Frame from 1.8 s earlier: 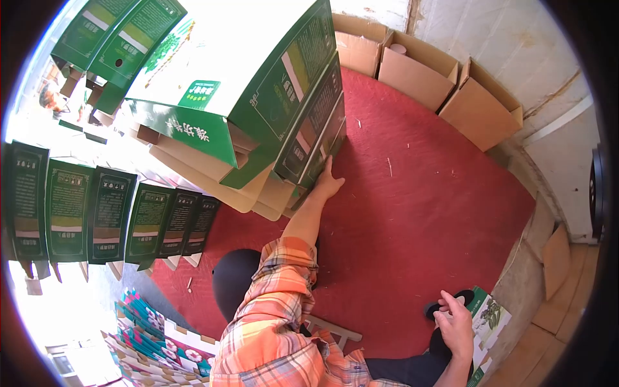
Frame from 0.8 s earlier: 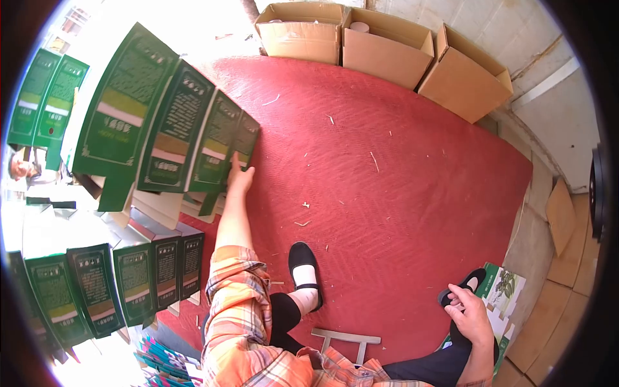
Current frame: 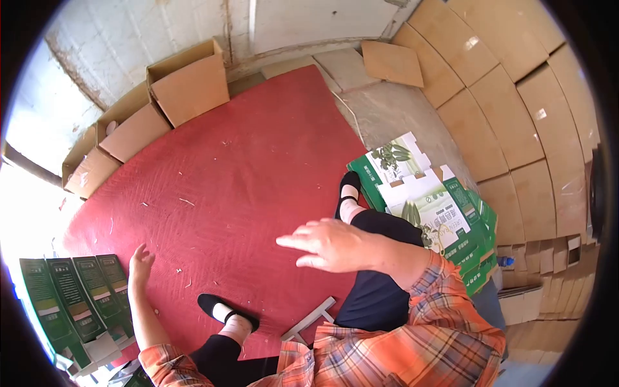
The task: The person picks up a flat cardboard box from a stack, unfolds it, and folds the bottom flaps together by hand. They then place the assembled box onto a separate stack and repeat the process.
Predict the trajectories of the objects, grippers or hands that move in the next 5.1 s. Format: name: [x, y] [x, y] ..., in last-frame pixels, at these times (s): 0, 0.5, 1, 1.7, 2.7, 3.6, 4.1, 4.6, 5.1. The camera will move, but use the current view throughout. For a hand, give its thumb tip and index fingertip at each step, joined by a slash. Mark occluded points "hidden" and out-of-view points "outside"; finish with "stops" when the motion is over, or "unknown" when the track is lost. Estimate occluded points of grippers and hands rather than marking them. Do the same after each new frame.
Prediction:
green and white radish box with yellow handle: [433, 215] [439, 219] [432, 219] [477, 176] [249, 242] [251, 264] [242, 262] [229, 262] [234, 265]
left hand: [152, 252]/[143, 240] [262, 314]/[251, 287] [258, 294]/[248, 272] [253, 295]/[242, 268] [154, 293]/[145, 279] [179, 323]/[176, 313] [168, 317]/[167, 308] [150, 307]/[137, 288] [142, 306]/[123, 279]
right hand: [301, 260]/[281, 238] [417, 235]/[422, 224] [412, 244]/[416, 228] [507, 181]/[505, 177] [342, 169]/[344, 148] [302, 196]/[349, 137] [312, 197]/[326, 145] [332, 212]/[311, 176] [340, 216]/[324, 187]

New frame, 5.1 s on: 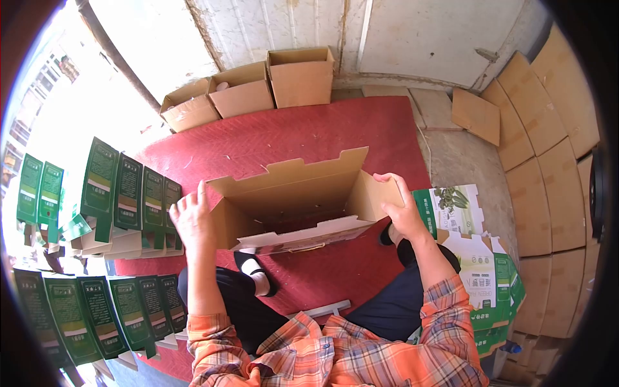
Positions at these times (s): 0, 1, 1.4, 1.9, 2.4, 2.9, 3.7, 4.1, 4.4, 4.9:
green and white radish box with yellow handle: [295, 205] [294, 216] [288, 221] [297, 223] [298, 222] [299, 221] [298, 185] [307, 207] [309, 219] [310, 220]
left hand: [201, 209]/[200, 182] [268, 238]/[249, 219] [194, 218]/[182, 205] [264, 231]/[239, 204] [284, 255]/[276, 226] [240, 221]/[230, 205] [204, 202]/[220, 192] [242, 223]/[249, 222] [250, 231]/[253, 229] [247, 233]/[241, 214]
right hand: [386, 202]/[382, 175] [356, 221]/[359, 187] [352, 221]/[346, 208] [349, 213]/[346, 199] [338, 244]/[330, 216] [356, 195]/[359, 182] [388, 174]/[378, 171] [373, 210]/[371, 203] [375, 230]/[372, 225] [376, 213]/[370, 196]

